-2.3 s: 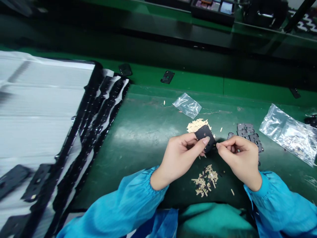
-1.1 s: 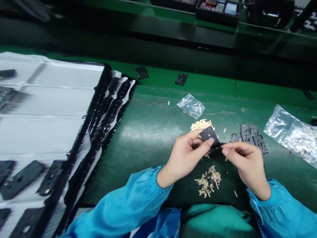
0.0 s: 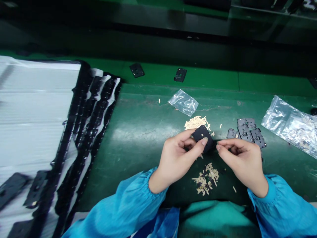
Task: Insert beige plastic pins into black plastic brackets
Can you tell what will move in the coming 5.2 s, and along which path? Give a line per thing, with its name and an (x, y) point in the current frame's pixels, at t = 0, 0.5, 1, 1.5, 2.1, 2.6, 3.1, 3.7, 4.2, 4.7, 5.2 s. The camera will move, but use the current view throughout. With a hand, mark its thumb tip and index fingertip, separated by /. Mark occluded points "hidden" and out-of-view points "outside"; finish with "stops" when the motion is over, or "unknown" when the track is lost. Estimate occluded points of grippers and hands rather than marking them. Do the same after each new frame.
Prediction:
left hand: (205, 141)/(205, 138) (207, 143)/(206, 144) (208, 143)/(207, 143) (207, 144)/(206, 145) (206, 143)/(206, 142) (207, 143)/(206, 144) (207, 143)/(207, 143) (207, 144)/(206, 144) (207, 144)/(206, 143) (207, 142)/(206, 142) (208, 141)/(206, 138)
right hand: (219, 147)/(216, 145) (218, 146)/(218, 148) (217, 146)/(219, 150) (214, 148)/(221, 152) (218, 147)/(220, 151) (217, 148)/(220, 151) (216, 148)/(220, 152) (216, 147)/(222, 152) (215, 148)/(219, 151) (217, 146)/(219, 147) (216, 149)/(216, 151)

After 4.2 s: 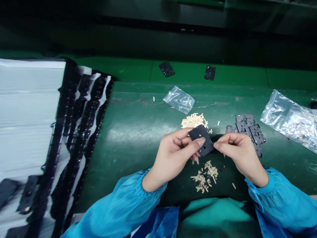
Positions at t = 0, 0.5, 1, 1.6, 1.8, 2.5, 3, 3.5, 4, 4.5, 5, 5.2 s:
black plastic bracket: (202, 140) (202, 139) (201, 138) (203, 140) (202, 140) (206, 144) (205, 141) (202, 139) (200, 147) (203, 148) (203, 146) (200, 142)
left hand: (205, 142)/(204, 141) (204, 140)/(203, 140) (205, 139)/(203, 136) (205, 142)/(205, 146) (203, 142)/(203, 145) (206, 145)/(205, 147) (206, 141)/(204, 143) (204, 141)/(200, 142) (206, 152)/(209, 152) (208, 152)/(209, 151) (208, 148)/(205, 148) (208, 144)/(204, 147)
right hand: (213, 146)/(217, 148) (215, 144)/(217, 145) (214, 146)/(214, 149) (215, 141)/(216, 145) (219, 141)/(217, 143) (216, 147)/(221, 149) (215, 145)/(219, 146) (213, 149)/(213, 151) (218, 151)/(221, 151) (218, 151)/(223, 152) (215, 148)/(224, 150) (210, 155)/(215, 149)

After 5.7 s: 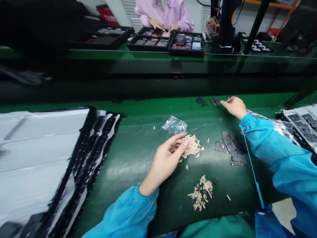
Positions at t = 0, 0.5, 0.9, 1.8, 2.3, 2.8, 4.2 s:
black plastic bracket: (216, 102) (223, 112) (210, 134) (115, 154) (49, 186) stops
black plastic bracket: (118, 100) (131, 94) (138, 91) (31, 143) (15, 192) outside outside
black plastic bracket: (141, 99) (141, 99) (141, 99) (141, 99) (161, 101) (173, 102) (23, 194)
left hand: (188, 141)/(186, 134) (166, 121)/(167, 119) (144, 92)/(140, 89) (57, 135)/(54, 137) (16, 191)/(8, 187) outside (106, 193)/(105, 179)
right hand: (220, 102)/(225, 105) (219, 110)/(228, 113) (205, 136)/(220, 133) (95, 159)/(124, 155) (155, 110)/(161, 106) (177, 104)/(181, 100) (213, 168)/(212, 166)

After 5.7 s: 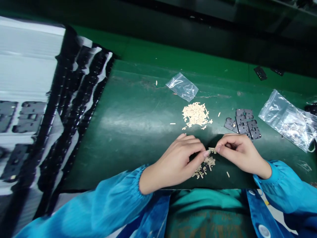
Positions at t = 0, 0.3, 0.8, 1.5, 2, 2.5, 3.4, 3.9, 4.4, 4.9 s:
small beige and black pin: (212, 149) (213, 149) (213, 146) (210, 134) (210, 134) (207, 132) stops
left hand: (209, 153)/(201, 163) (213, 158)/(210, 150) (209, 154)/(210, 148) (205, 134)/(207, 140) (206, 136)/(210, 136) (205, 135)/(205, 136) (201, 133)/(205, 138) (201, 133)/(207, 136) (203, 134)/(209, 138) (198, 127)/(199, 134)
right hand: (216, 148)/(216, 154) (214, 149)/(216, 154) (215, 147)/(216, 151) (213, 137)/(211, 138) (214, 136)/(211, 140) (212, 134)/(210, 141) (207, 136)/(208, 140) stops

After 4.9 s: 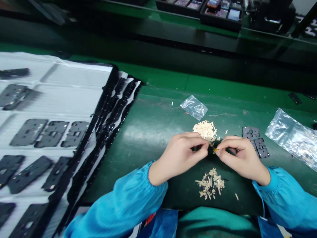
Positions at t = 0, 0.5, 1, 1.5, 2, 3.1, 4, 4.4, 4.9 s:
black plastic bracket: hidden hidden (251, 132) (246, 131) (250, 116) (210, 118) (232, 147) (224, 142) (209, 137)
small beige and black pin: (215, 149) (216, 146) (221, 152) (270, 125) (273, 117) (243, 123) (235, 139) (239, 134) (220, 138)
left hand: (208, 145)/(209, 151) (213, 148)/(216, 147) (218, 154)/(224, 158) (249, 128)/(242, 122) (249, 121)/(243, 115) (212, 120)/(208, 114) (219, 151)/(233, 137) (220, 138)/(221, 130) (208, 134)/(204, 123)
right hand: (219, 152)/(216, 157) (218, 149)/(216, 148) (223, 153)/(223, 156) (271, 125)/(271, 126) (275, 121)/(272, 118) (244, 133)/(244, 125) (235, 141)/(234, 142) (236, 140)/(238, 136) (221, 141)/(222, 126)

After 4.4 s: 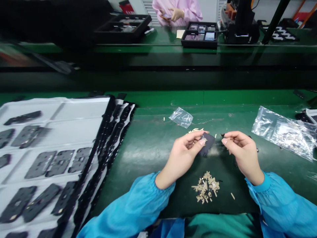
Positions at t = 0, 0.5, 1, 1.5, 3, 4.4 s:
black plastic bracket: (207, 144) (193, 142) (191, 144) (191, 145) (191, 146) (193, 147)
small beige and black pin: (223, 136) (209, 142) (207, 146) (206, 152) hidden hidden
left hand: (206, 142)/(208, 135) (195, 141)/(192, 131) (193, 141)/(193, 132) (193, 144)/(192, 137) (195, 146)/(195, 139) (196, 145)/(196, 138)
right hand: (221, 141)/(223, 137) (210, 145)/(210, 130) (209, 148)/(210, 151) (208, 152)/(210, 157) (209, 157)/(207, 157) (208, 154)/(210, 157)

